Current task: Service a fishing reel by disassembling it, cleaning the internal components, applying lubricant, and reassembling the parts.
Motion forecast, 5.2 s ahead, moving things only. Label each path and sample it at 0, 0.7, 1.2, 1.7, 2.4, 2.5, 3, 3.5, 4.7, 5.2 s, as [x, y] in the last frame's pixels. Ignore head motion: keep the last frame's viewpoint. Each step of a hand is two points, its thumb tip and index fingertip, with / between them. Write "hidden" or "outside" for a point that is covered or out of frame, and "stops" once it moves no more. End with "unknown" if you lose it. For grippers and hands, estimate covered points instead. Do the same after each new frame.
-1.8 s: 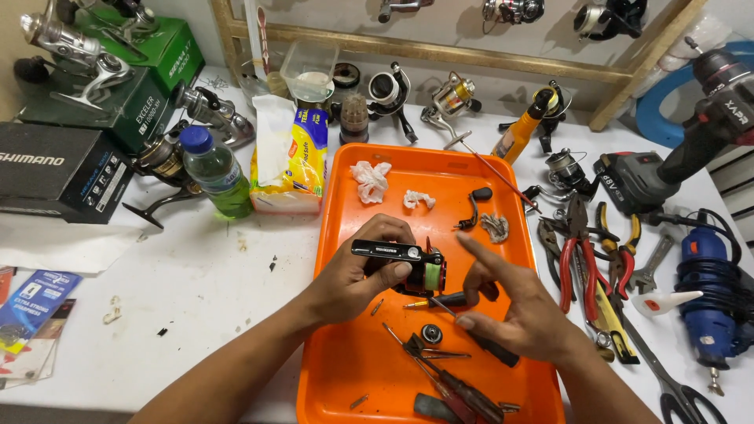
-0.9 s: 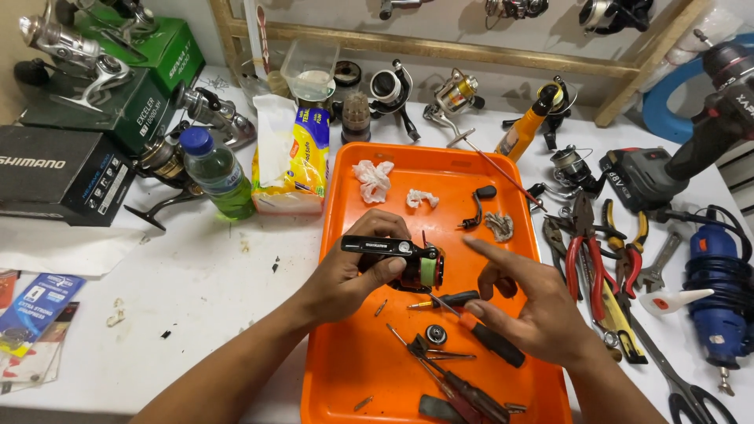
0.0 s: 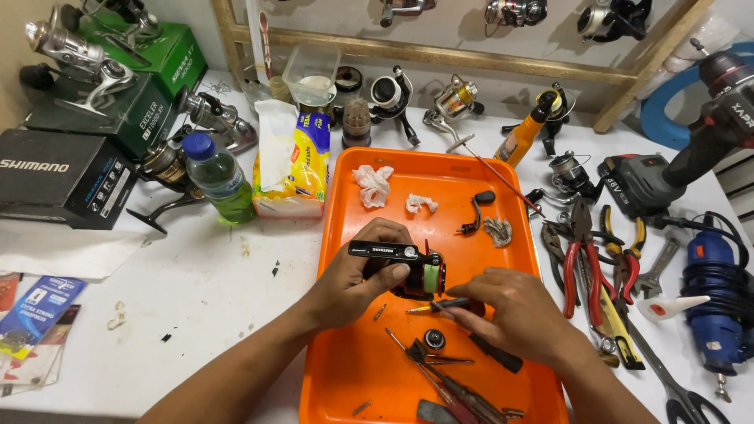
black spinning reel with green line: [410, 271] [409, 281] [404, 268] [401, 262] [406, 269] [405, 269] [409, 266] [356, 207] [409, 254] [407, 258]
round black drag knob: [435, 339] [435, 339] [435, 339] [435, 339] [435, 339] [435, 339] [435, 339] [435, 339] [435, 339] [440, 322]
left hand: [405, 267]/[410, 252] [405, 274]/[408, 263] [397, 262]/[402, 247] [398, 256]/[401, 240] [405, 262]/[408, 252] [401, 260]/[406, 251] [405, 260]/[412, 248] [337, 186]/[345, 180] [411, 249]/[408, 229] [412, 255]/[411, 232]
right hand: [446, 315]/[449, 296] [448, 322]/[433, 264] [440, 318]/[436, 300] [453, 304]/[446, 262] [448, 298]/[434, 249] [441, 301]/[432, 254] [447, 300]/[446, 292] [465, 278]/[456, 263] [449, 336]/[440, 307] [447, 336]/[437, 317]

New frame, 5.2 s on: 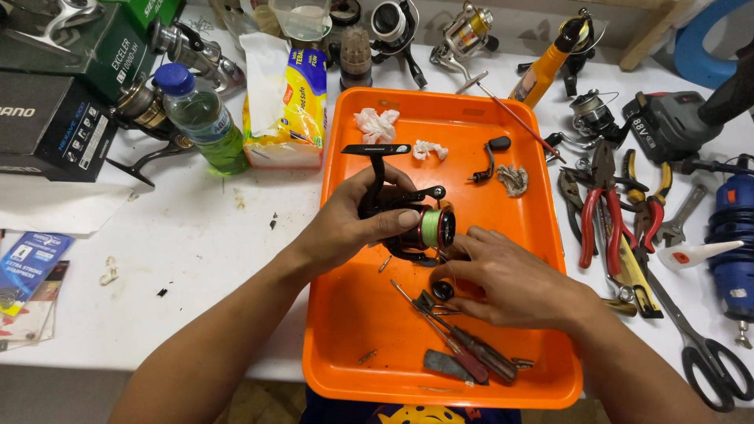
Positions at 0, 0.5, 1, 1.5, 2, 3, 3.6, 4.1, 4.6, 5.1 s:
black spinning reel with green line: [408, 221] [337, 151] [372, 178] [421, 224] [427, 226] [424, 240] [423, 244] [426, 250] [427, 241] [423, 235]
round black drag knob: [443, 290] [442, 292] [441, 291] [481, 222] [476, 230] [477, 253] [471, 258] [472, 256] [473, 254] [469, 247]
left hand: [413, 217]/[412, 192] [315, 127]/[329, 126] [358, 157]/[371, 147] [436, 229]/[423, 201] [442, 232]/[427, 205] [436, 232]/[432, 213] [439, 243]/[429, 217] [444, 267]/[440, 224] [450, 275]/[432, 218] [444, 264]/[443, 220]
right hand: [450, 302]/[439, 283] [452, 305]/[437, 283] [450, 305]/[438, 283] [487, 241]/[483, 202] [482, 243]/[474, 214] [473, 253]/[470, 248] [473, 259]/[461, 253] [472, 253]/[466, 264] [475, 253]/[467, 257] [474, 243]/[471, 237]

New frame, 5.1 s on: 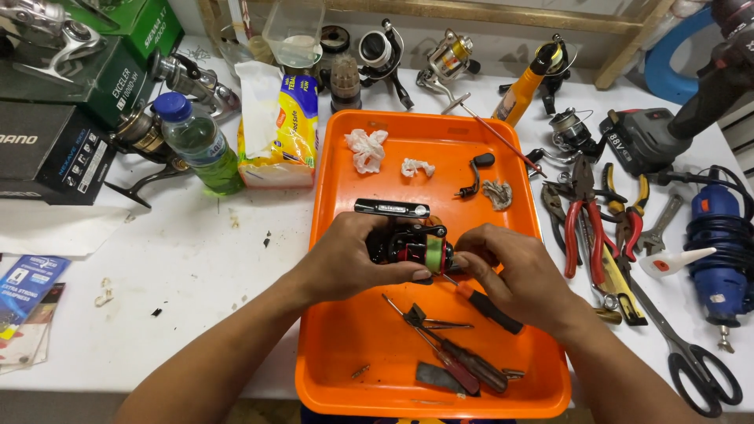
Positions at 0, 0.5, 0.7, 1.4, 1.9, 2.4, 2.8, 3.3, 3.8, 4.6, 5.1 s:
black spinning reel with green line: [409, 246] [411, 250] [409, 255] [417, 274] [408, 256] stops
round black drag knob: [450, 256] [451, 263] [449, 262] [448, 263] [448, 263] [448, 266] [449, 274] [450, 267] [446, 269] [448, 265] hidden
left hand: [429, 273]/[427, 231] [430, 277]/[427, 238] [427, 278]/[426, 231] [421, 286]/[439, 247] [422, 277]/[426, 231] [424, 280]/[428, 236] [422, 284]/[427, 246] [426, 281]/[430, 239] [421, 282]/[426, 233] stops
right hand: [459, 253]/[455, 247] [462, 262]/[454, 258] [455, 262]/[449, 265] [458, 272]/[456, 290] [453, 268]/[455, 254] [458, 257]/[449, 269] [448, 274]/[449, 256] [464, 260]/[455, 264] [454, 259]/[451, 294] [460, 258]/[453, 270] [453, 261]/[449, 291]

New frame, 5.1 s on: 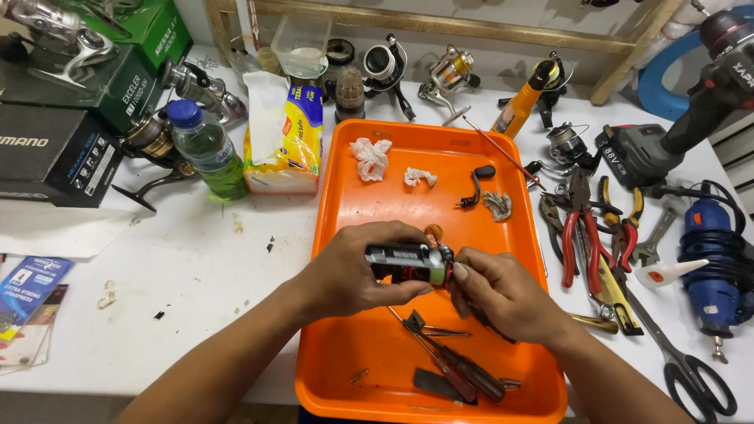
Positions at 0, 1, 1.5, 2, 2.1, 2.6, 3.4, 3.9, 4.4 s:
black spinning reel with green line: [411, 263] [414, 280] [409, 262] [410, 258] [410, 258] [404, 260] [408, 264] [411, 255] [419, 265]
left hand: [432, 286]/[433, 237] [422, 297]/[437, 257] [427, 287]/[428, 248] [421, 280]/[421, 239] [427, 279]/[419, 257] [422, 267]/[421, 243] [424, 271]/[421, 249] [427, 262]/[427, 236] [425, 246]/[418, 252]
right hand: [455, 265]/[451, 295] [451, 281]/[449, 299] [452, 271]/[449, 301] [450, 272]/[446, 257] [451, 278]/[450, 270] [451, 278]/[447, 258] [450, 277]/[447, 266] [447, 274]/[438, 268] [440, 293]/[444, 253]

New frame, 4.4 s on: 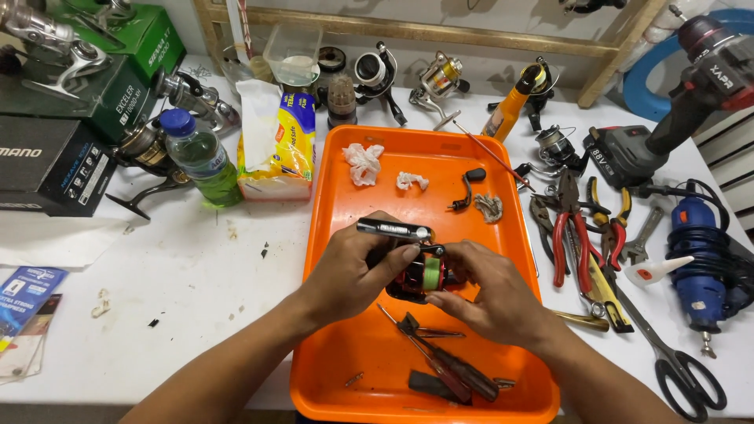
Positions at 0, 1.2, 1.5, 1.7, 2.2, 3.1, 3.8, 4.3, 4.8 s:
round black drag knob: hidden hidden [441, 272] hidden hidden [439, 268] hidden hidden [447, 248]
left hand: [417, 248]/[411, 255] [408, 249]/[401, 258] [409, 243]/[404, 257] [412, 248]/[417, 247] [413, 250]/[410, 252] [407, 232]/[413, 239] [417, 256]/[418, 243] [420, 260]/[420, 246] [418, 267]/[419, 240]
right hand: [433, 295]/[437, 256] [444, 285]/[440, 280] [440, 298]/[447, 256] [432, 292]/[438, 253] [432, 290]/[436, 251] [439, 280]/[439, 261] [436, 281]/[430, 264] [437, 270]/[444, 300] [453, 267]/[443, 222]

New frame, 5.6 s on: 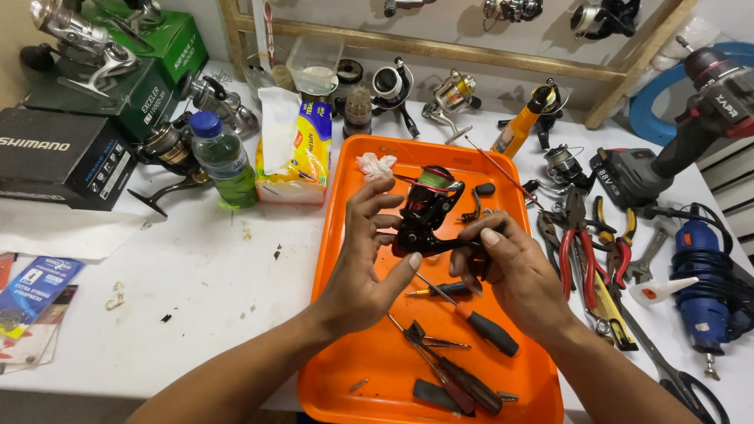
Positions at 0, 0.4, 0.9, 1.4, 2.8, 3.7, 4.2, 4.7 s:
black spinning reel with green line: [424, 217] [404, 224] [371, 221] [372, 227] [371, 235] [307, 203] [331, 212] [361, 231]
round black drag knob: [439, 173] [408, 190] [381, 174] [379, 181] [370, 205] [298, 168] [326, 179] [369, 215]
black reel crank handle: [476, 203] [476, 203] [472, 214] [480, 189] [443, 240] [383, 181] [401, 194] [417, 211]
thin red brush: [503, 172] [503, 172] [503, 172] [503, 172] [503, 172] [503, 172] [486, 162] [472, 156]
left hand: [417, 256]/[399, 198] [403, 218]/[418, 203] [367, 192]/[402, 207] [361, 201]/[399, 213] [366, 248]/[402, 232] [304, 215]/[332, 194] [333, 224]/[366, 200] [377, 258]/[385, 233]
right hand: [485, 234]/[468, 240] [406, 293]/[398, 254] [486, 224]/[476, 211] [478, 202]/[477, 184] [455, 250]/[443, 232] [483, 215]/[482, 225] [499, 175]/[513, 169] [503, 178]/[492, 175]

